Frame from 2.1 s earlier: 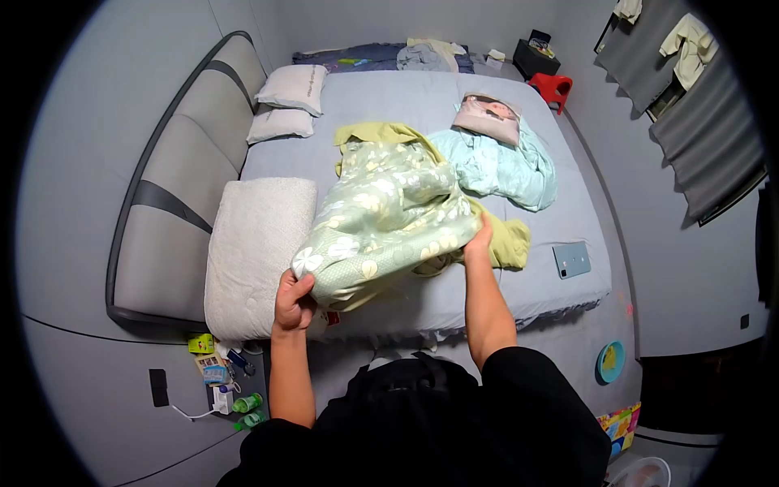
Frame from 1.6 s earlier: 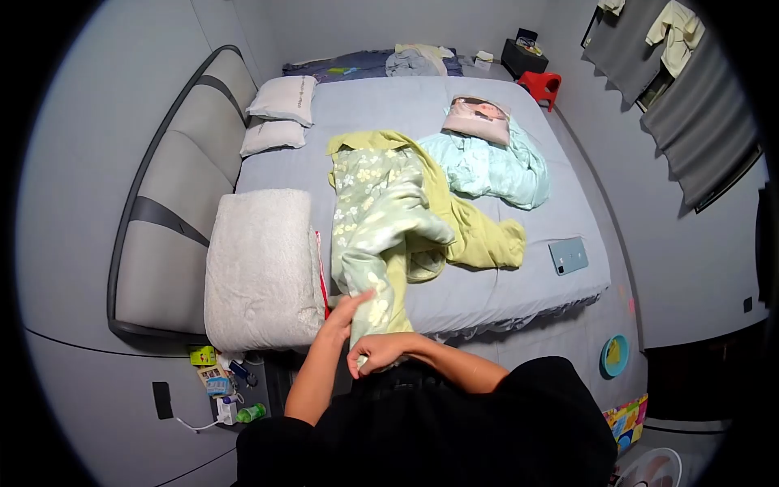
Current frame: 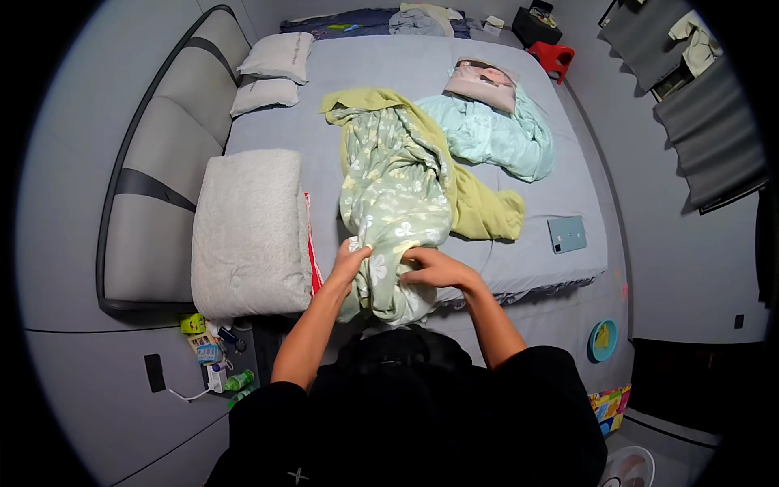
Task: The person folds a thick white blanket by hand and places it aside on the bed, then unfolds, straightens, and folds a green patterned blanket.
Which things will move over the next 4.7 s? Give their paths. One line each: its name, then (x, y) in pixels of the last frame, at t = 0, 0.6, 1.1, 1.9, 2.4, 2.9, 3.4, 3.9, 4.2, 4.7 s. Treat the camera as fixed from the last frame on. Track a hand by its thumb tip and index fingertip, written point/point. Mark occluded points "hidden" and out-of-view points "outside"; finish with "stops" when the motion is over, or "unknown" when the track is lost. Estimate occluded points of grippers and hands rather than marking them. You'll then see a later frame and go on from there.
green floral blanket: (399, 195) (363, 219) (343, 203) (309, 250) (284, 225) (305, 252) (284, 239) (270, 209) (350, 69) (442, 65)
left hand: (369, 250)/(367, 239) (275, 294)/(278, 257) (307, 235)/(322, 231) (264, 309)/(264, 283) (242, 258)/(259, 244) (275, 253)/(269, 234) (248, 266)/(239, 246) (282, 236)/(273, 226) (356, 62)/(330, 42) (383, 125)/(362, 112)
right hand: (404, 271)/(396, 261) (414, 189)/(403, 188) (347, 283)/(321, 272) (371, 175)/(359, 192) (317, 293)/(302, 289) (353, 240)/(348, 239) (296, 202)/(289, 200) (289, 252)/(274, 227) (374, 112)/(366, 89) (448, 147)/(453, 152)

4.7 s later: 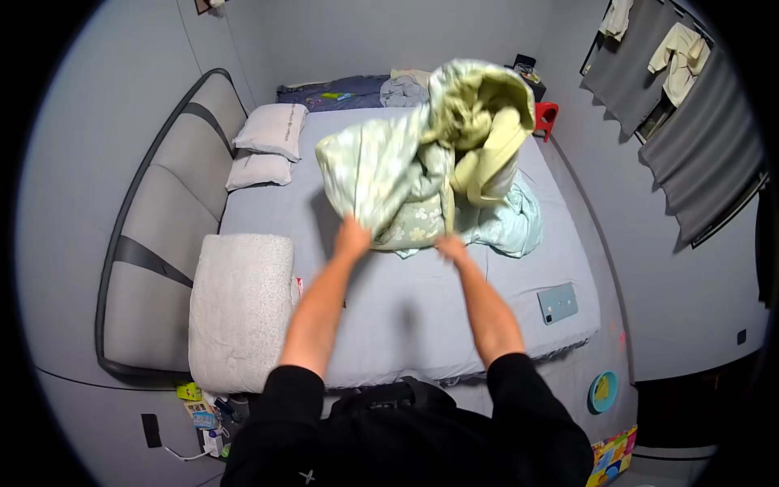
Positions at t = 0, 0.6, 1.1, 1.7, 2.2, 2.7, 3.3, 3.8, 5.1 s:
green floral blanket: (426, 158) (406, 241) (443, 273) (481, 296) (503, 292) (494, 302) (518, 287) (525, 287) (484, 293)
left hand: (369, 229)/(349, 214) (391, 329)/(391, 321) (436, 380)/(442, 365) (364, 344)/(369, 336) (438, 359)/(443, 348) (388, 357)/(373, 350) (492, 383)/(500, 360) (504, 349)/(507, 342) (437, 394)/(444, 386)
right hand: (434, 240)/(439, 244) (420, 313)/(401, 318) (435, 318)/(416, 321) (525, 320)/(524, 318) (460, 379)/(475, 353) (489, 368)/(487, 362) (498, 383)/(489, 349) (514, 324)/(514, 315) (491, 361)/(489, 354)

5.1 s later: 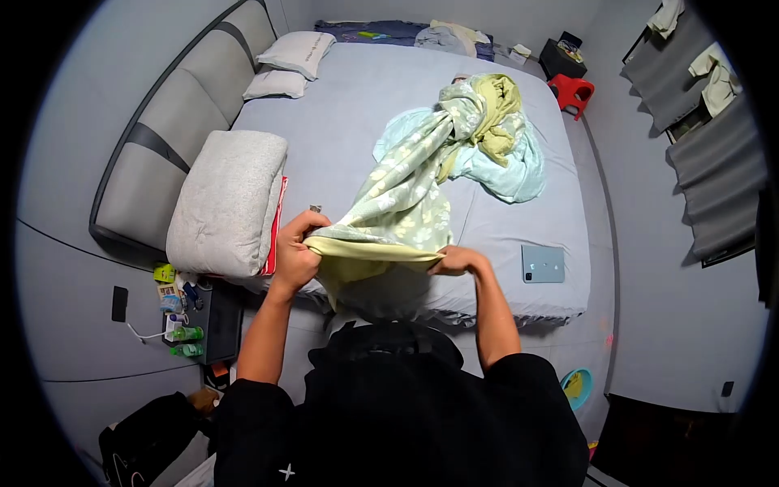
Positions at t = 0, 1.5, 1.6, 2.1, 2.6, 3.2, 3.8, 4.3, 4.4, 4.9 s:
green floral blanket: (420, 170) (428, 180) (426, 178) (443, 176) (417, 191) (407, 196) (425, 184) (395, 201) (381, 195) (417, 159)
left hand: (321, 241)/(328, 229) (308, 225)/(311, 213) (301, 206)/(289, 190) (383, 261)/(400, 232) (273, 213)/(279, 202) (294, 224)/(298, 213) (378, 268)/(370, 252) (173, 177)/(183, 181) (133, 194)/(142, 190) (339, 252)/(345, 242)
right hand: (432, 273)/(434, 267) (445, 227)/(445, 220) (440, 221)/(439, 218) (390, 265)/(392, 256) (406, 230)/(402, 227) (393, 238)/(389, 224) (378, 267)/(381, 251) (452, 210)/(454, 205) (474, 200)/(477, 196) (346, 261)/(333, 244)

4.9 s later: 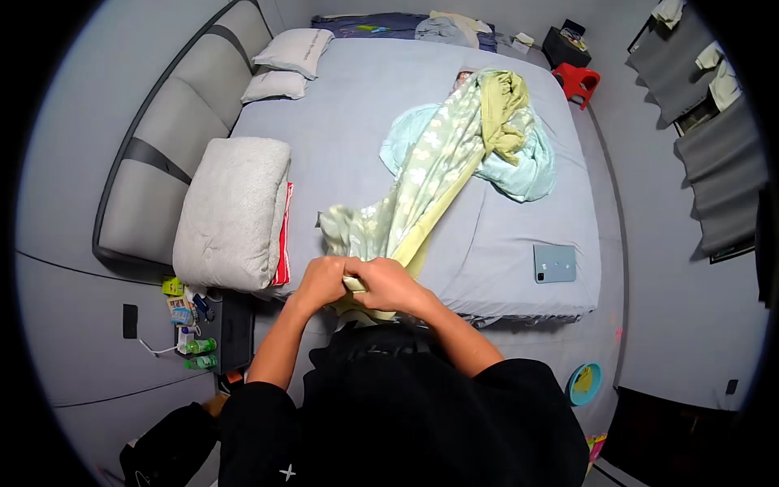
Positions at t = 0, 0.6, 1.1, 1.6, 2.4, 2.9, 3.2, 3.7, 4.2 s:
green floral blanket: (432, 177) (377, 198) (448, 196) (400, 205) (427, 202) (411, 207) (402, 206) stops
left hand: (353, 276)/(359, 265) (178, 237)/(176, 222) (349, 268)/(353, 259) (192, 225)/(192, 211) (400, 283)/(383, 266) (383, 284)/(379, 282) (363, 286)/(360, 253) (368, 272)/(360, 251) (365, 261)/(367, 243)
right hand: (362, 290)/(348, 272) (486, 200)/(487, 200) (385, 261)/(385, 252) (509, 224)/(506, 216) (420, 240)/(408, 212) (396, 290)/(373, 262) (404, 275)/(395, 265) (381, 280)/(375, 278) (383, 278)/(382, 269)

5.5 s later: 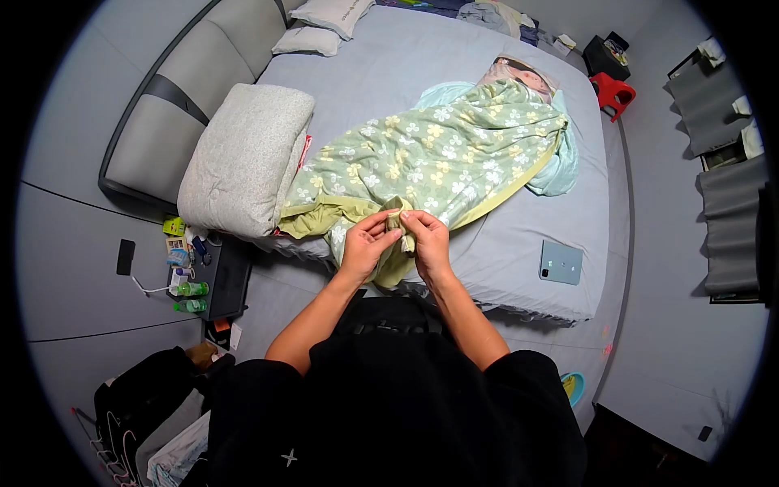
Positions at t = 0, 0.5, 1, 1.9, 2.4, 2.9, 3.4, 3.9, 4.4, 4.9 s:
green floral blanket: (428, 164) (409, 170) (385, 179) (371, 157) (385, 152) (392, 155) (379, 164) (386, 169) stops
left hand: (397, 232)/(398, 211) (386, 274)/(394, 263) (297, 281)/(293, 269) (182, 195)/(181, 187) (182, 143)/(181, 136) (189, 157)/(190, 150) (190, 166)/(192, 166) (178, 172)/(181, 178) (188, 182)/(190, 189) (203, 212)/(202, 206)
right hand: (406, 215)/(400, 217) (377, 234)/(389, 218) (390, 223)/(397, 213) (492, 149)/(503, 142) (539, 203)/(558, 197) (537, 193)/(531, 192) (504, 213)/(511, 210) (523, 253)/(519, 253) (452, 259)/(459, 254) (410, 248)/(427, 235)

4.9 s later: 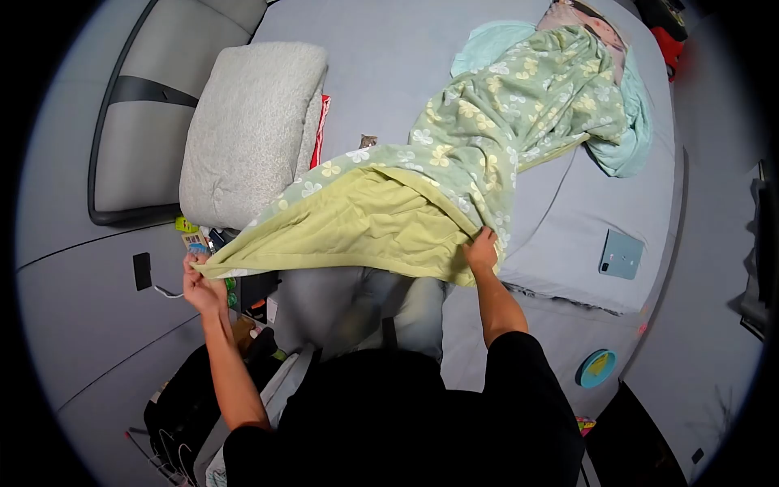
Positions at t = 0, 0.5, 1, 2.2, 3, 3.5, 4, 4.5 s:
green floral blanket: (444, 164) (446, 170) (471, 212) (526, 236) (461, 192) (298, 270) (352, 188) (391, 203)
left hand: (196, 268)/(193, 258) (223, 285)/(205, 264) (177, 211)/(166, 207) (156, 196)/(157, 187) (269, 238)/(276, 211) (110, 400)/(96, 352) (307, 301)/(301, 265) (313, 350)/(295, 291)
right hand: (464, 245)/(485, 230) (504, 229)/(505, 227) (651, 289)/(652, 288) (680, 296)/(680, 292) (352, 352)/(338, 322) (470, 184)/(446, 172) (289, 294)/(292, 238) (437, 187)/(416, 186)

